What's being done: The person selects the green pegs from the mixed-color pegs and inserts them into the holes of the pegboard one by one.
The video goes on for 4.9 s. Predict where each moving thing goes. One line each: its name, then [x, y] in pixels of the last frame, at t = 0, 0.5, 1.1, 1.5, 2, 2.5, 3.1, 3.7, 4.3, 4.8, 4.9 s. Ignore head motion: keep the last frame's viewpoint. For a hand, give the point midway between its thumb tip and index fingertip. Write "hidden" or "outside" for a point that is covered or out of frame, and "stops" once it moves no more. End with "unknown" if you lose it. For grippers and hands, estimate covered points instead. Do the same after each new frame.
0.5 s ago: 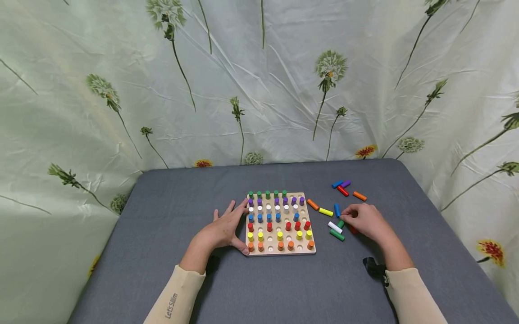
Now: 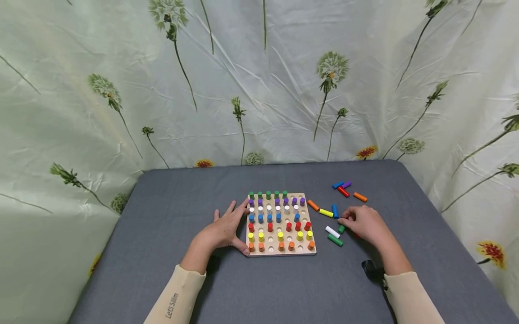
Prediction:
green peg: [341, 229] [344, 230] [332, 203] [317, 191] [300, 187] [292, 193] stops
right hand: [339, 223] [338, 223] [331, 204] [315, 192] [298, 187] [290, 193] [289, 193] [312, 194] [332, 221] [328, 238] [327, 238]

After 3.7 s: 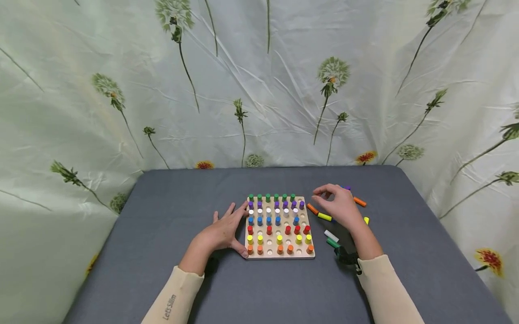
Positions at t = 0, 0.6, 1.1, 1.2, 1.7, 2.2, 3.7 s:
green peg: [332, 243] [332, 243] [333, 240] [333, 240] [333, 239] [331, 237] [301, 196]
right hand: [312, 197] [332, 225] [327, 241] [326, 241] [326, 243] [325, 240] [300, 196]

